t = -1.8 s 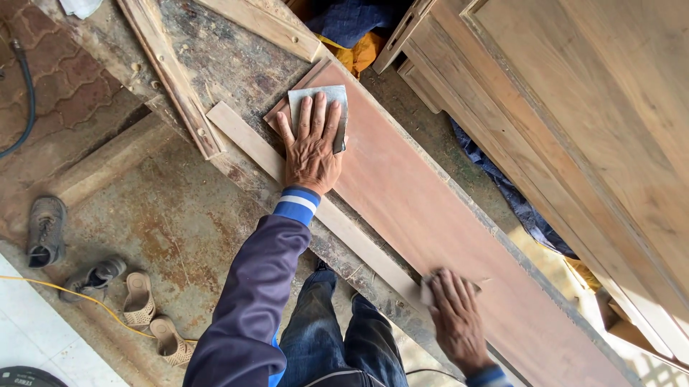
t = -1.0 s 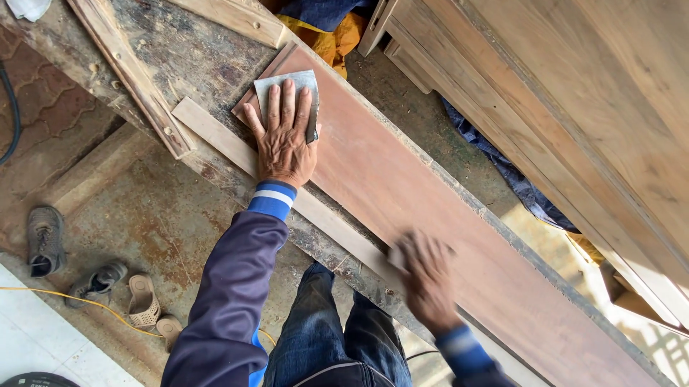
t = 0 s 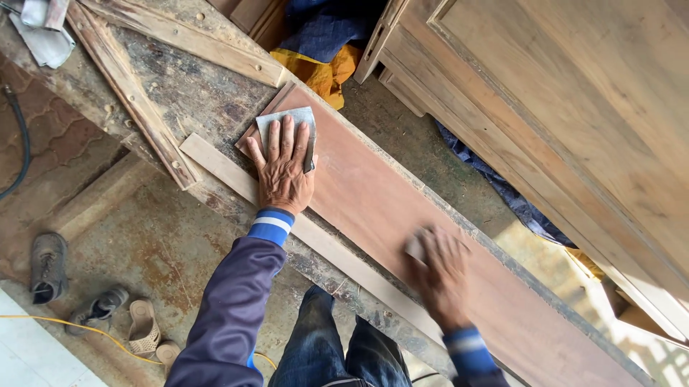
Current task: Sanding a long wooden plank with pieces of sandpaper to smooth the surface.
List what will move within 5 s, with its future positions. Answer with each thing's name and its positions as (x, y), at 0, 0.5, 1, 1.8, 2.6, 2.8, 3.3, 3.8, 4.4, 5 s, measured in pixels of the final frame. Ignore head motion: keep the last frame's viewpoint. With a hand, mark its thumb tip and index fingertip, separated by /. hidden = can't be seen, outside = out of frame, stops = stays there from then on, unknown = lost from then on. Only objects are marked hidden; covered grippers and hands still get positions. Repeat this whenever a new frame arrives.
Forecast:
light grey-blue square sandpaper: (287, 135) (313, 153) (443, 254) (366, 222) (372, 226) (370, 226) (369, 224) (370, 226) (369, 226) (418, 217)
folded brownish frayed sandpaper: (431, 245) (435, 228) (578, 356) (515, 306) (443, 223) (438, 215) (420, 195) (411, 192) (415, 199) (543, 326)
left hand: (313, 158)/(304, 124) (346, 171)/(327, 137) (461, 268)/(470, 268) (393, 233)/(375, 207) (396, 238)/(378, 209) (394, 238)/(378, 210) (395, 239)/(378, 209) (395, 239)/(378, 209) (394, 239)/(378, 207) (445, 234)/(434, 208)
right hand: (416, 260)/(426, 232) (421, 242)/(428, 216) (559, 360)/(577, 342) (505, 317)/(511, 292) (431, 237)/(428, 209) (431, 236)/(428, 207) (415, 216)/(411, 188) (406, 211)/(401, 182) (408, 216)/(408, 186) (526, 337)/(540, 314)

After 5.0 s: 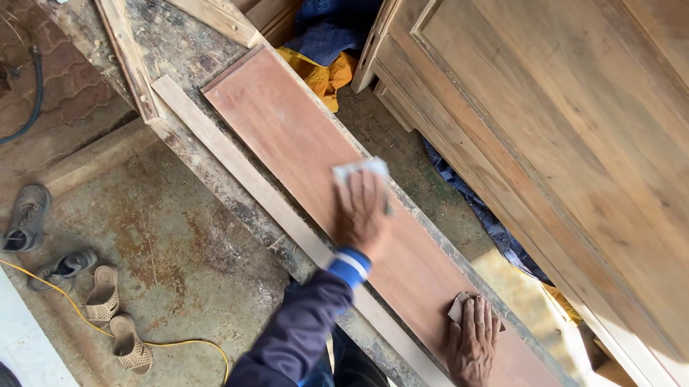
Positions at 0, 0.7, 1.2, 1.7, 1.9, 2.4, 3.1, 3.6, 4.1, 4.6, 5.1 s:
light grey-blue square sandpaper: (363, 185) (448, 267) (302, 152) (288, 137) (290, 142) (253, 122) (253, 122) (256, 125) (253, 122) stops
folded brownish frayed sandpaper: (473, 313) (476, 324) (475, 323) (367, 170) (377, 196) (356, 168) (288, 92) (281, 88) (326, 128) (295, 101) (290, 95)
left hand: (387, 206)/(377, 177) (436, 282)/(455, 256) (323, 163)/(315, 134) (308, 154)/(300, 126) (308, 156)/(300, 127) (277, 141)/(259, 105) stops
right hand: (456, 323)/(471, 301) (456, 333)/(472, 310) (456, 331)/(472, 310) (354, 186)/(361, 159) (365, 210)/(369, 183) (348, 186)/(347, 157) (283, 108)/(277, 82) (276, 105)/(274, 81) (322, 145)/(320, 121) (292, 116)/(289, 89) (286, 116)/(286, 89)

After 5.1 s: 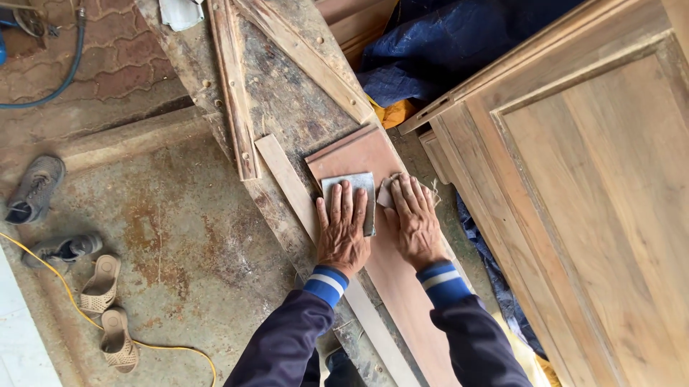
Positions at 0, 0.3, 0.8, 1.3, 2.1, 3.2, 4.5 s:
light grey-blue square sandpaper: (349, 201) (349, 202) (350, 199) (447, 290) (404, 273) (403, 272) (449, 309)
folded brownish frayed sandpaper: (402, 191) (463, 292) (451, 271) outside (473, 296) (459, 283) outside
left hand: (368, 226)/(360, 189) (367, 228)/(362, 190) (370, 224)/(366, 191) (446, 308)/(461, 288) (419, 295)/(420, 267) (414, 296)/(420, 265) (447, 327)/(473, 322)
right hand: (392, 212)/(398, 184) (447, 302)/(455, 275) (437, 283)/(449, 256) outside (458, 307)/(471, 285) (445, 295)/(458, 271) outside

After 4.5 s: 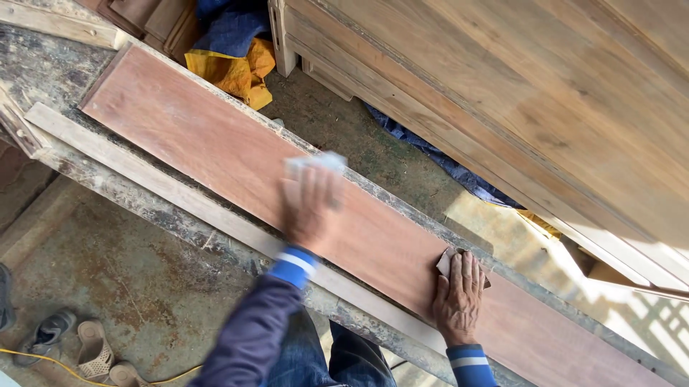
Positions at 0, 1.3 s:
light grey-blue square sandpaper: (315, 177) (274, 184)
folded brownish frayed sandpaper: (461, 268) (363, 198)
left hand: (331, 197)/(335, 175) (303, 203)/(279, 170)
right hand: (443, 276)/(456, 255) (357, 216)/(362, 190)

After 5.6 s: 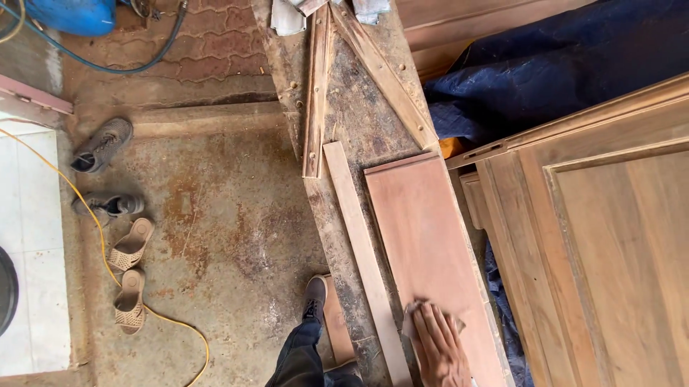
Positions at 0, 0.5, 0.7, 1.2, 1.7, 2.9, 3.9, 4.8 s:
light grey-blue square sandpaper: hidden hidden hidden outside outside (421, 189) (424, 189) (420, 177)
folded brownish frayed sandpaper: (428, 319) (406, 271) (428, 335) (420, 309) (419, 300) (397, 265) (392, 272) outside
right hand: (414, 330)/(416, 304) (393, 285)/(397, 259) (411, 345)/(415, 318) (404, 320)/(410, 294) (404, 315)/(411, 289) (378, 269)/(408, 265) (374, 272)/(407, 270) outside

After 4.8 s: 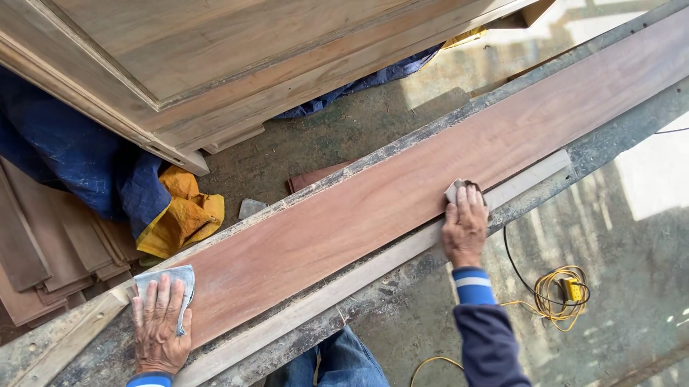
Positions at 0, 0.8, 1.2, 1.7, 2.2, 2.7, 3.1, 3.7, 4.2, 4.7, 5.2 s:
light grey-blue square sandpaper: (165, 298) (172, 294) (166, 290) (146, 294) (232, 301) (230, 310) (190, 329) (213, 296) (209, 342) (231, 324) (223, 331)
folded brownish frayed sandpaper: (464, 195) (236, 313) (323, 243) (288, 248) (312, 254) (309, 253) (311, 251) (310, 253) (205, 276) (250, 267) (223, 275)
left hand: (190, 312)/(180, 282) (194, 310)/(182, 282) (179, 309)/(177, 281) (134, 308)/(155, 278) (240, 324)/(232, 286) (231, 333)/(230, 298) (212, 355)/(201, 316) (217, 315)/(213, 281) (222, 365)/(205, 328) (260, 325)/(217, 318) (258, 318)/(214, 326)
right hand: (442, 204)/(446, 196) (244, 330)/(232, 302) (303, 259)/(306, 238) (267, 262)/(272, 241) (295, 268)/(304, 246) (295, 266)/(306, 241) (298, 266)/(307, 242) (298, 268)/(306, 243) (208, 298)/(193, 275) (265, 280)/(235, 276) (238, 281)/(207, 287)

